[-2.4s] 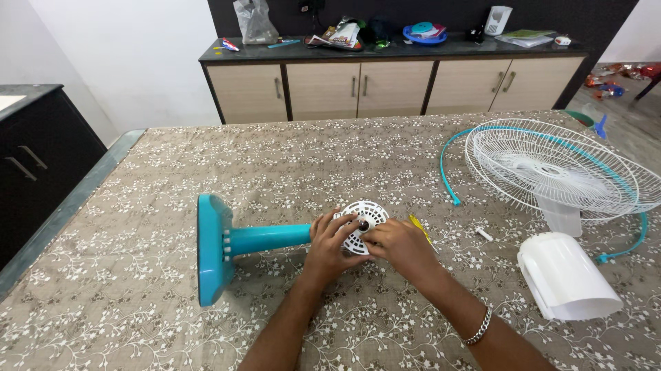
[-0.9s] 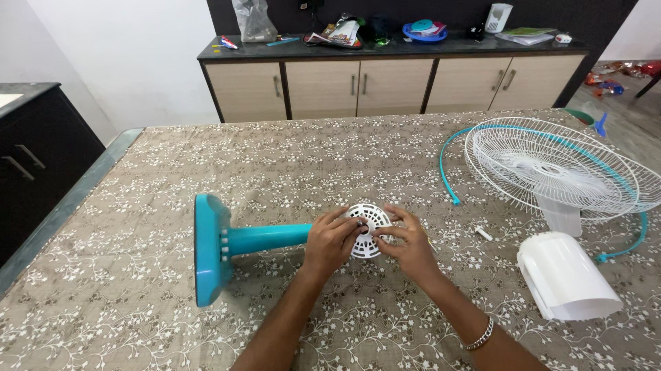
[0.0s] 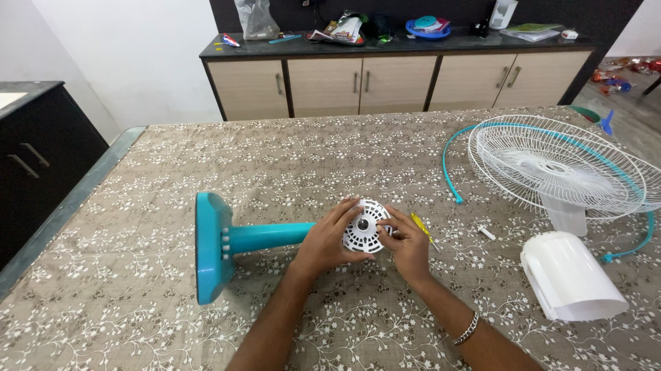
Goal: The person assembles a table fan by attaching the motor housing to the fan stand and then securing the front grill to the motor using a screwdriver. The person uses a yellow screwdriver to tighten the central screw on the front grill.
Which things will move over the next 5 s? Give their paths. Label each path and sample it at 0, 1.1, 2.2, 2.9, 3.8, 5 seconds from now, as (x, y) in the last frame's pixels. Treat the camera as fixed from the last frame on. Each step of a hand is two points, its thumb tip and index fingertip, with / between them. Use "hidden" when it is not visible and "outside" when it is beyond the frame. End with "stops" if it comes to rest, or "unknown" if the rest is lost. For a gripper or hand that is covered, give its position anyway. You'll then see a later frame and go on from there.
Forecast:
left hand: (372, 261)/(362, 208) (365, 233)/(366, 219) stops
right hand: (379, 230)/(380, 222) (381, 232)/(382, 225) (367, 248)/(368, 237) (366, 245)/(368, 238) (364, 244)/(367, 237) (372, 246)/(365, 236)

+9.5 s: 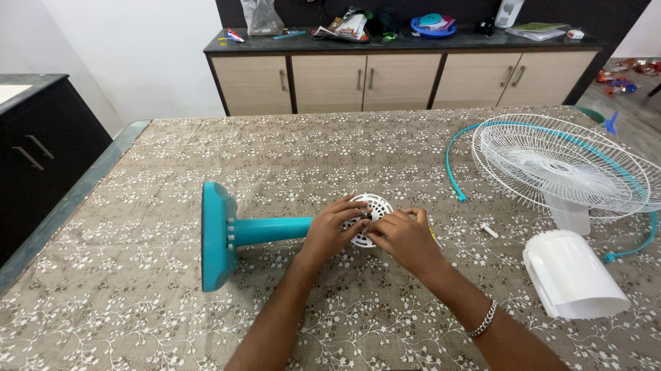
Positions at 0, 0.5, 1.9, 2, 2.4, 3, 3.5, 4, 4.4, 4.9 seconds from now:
yellow screwdriver: (431, 231) (431, 231) (431, 231) (431, 231) (431, 231) (443, 200) (441, 176) (387, 192) (377, 193) (374, 197)
left hand: (367, 224)/(367, 210) (367, 224)/(367, 212) (368, 221)/(365, 213) (369, 223)/(366, 214) (378, 245)/(368, 214) (376, 256)/(369, 216) (375, 258)/(352, 205) stops
right hand: (369, 238)/(375, 232) (370, 239)/(372, 231) (445, 223)/(446, 216) (447, 224)/(445, 219) (447, 220)/(452, 216) (431, 215)/(432, 207) (405, 195)/(412, 186) (378, 205)/(382, 190) (376, 205)/(368, 187) (367, 211)/(362, 193)

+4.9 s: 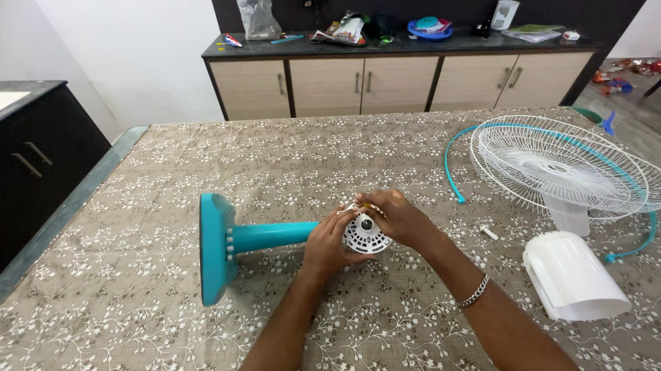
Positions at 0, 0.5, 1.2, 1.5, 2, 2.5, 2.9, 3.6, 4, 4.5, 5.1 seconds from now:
right hand: (365, 216)/(360, 198) (362, 227)/(356, 213) (360, 230)/(357, 219) (367, 226)/(359, 216) (366, 220)/(357, 211) (366, 221)/(361, 210) (373, 218)/(363, 207) (367, 222)/(360, 207) (366, 222)/(360, 208) (370, 218)/(361, 206) (366, 217)/(358, 205)

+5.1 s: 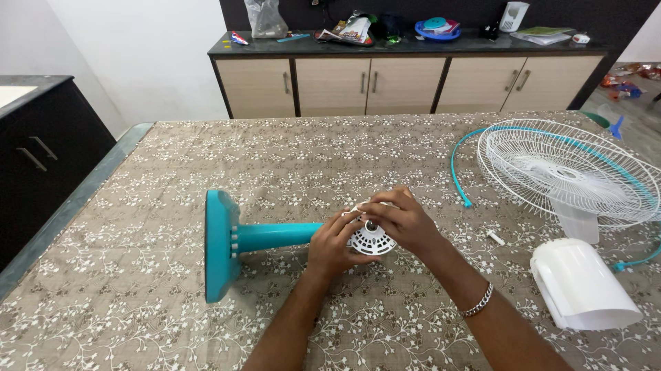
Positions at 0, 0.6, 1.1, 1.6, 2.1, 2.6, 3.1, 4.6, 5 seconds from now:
yellow screwdriver: hidden hidden hidden hidden (376, 207) (381, 206) (402, 227) (375, 235) (380, 235)
right hand: (372, 219)/(364, 207) (371, 220)/(364, 211) (380, 217)/(367, 210) (373, 216)/(371, 204) (380, 213)/(374, 198) (380, 211)/(377, 196) (405, 226)/(403, 214) (378, 240)/(366, 228) (380, 242)/(370, 227)

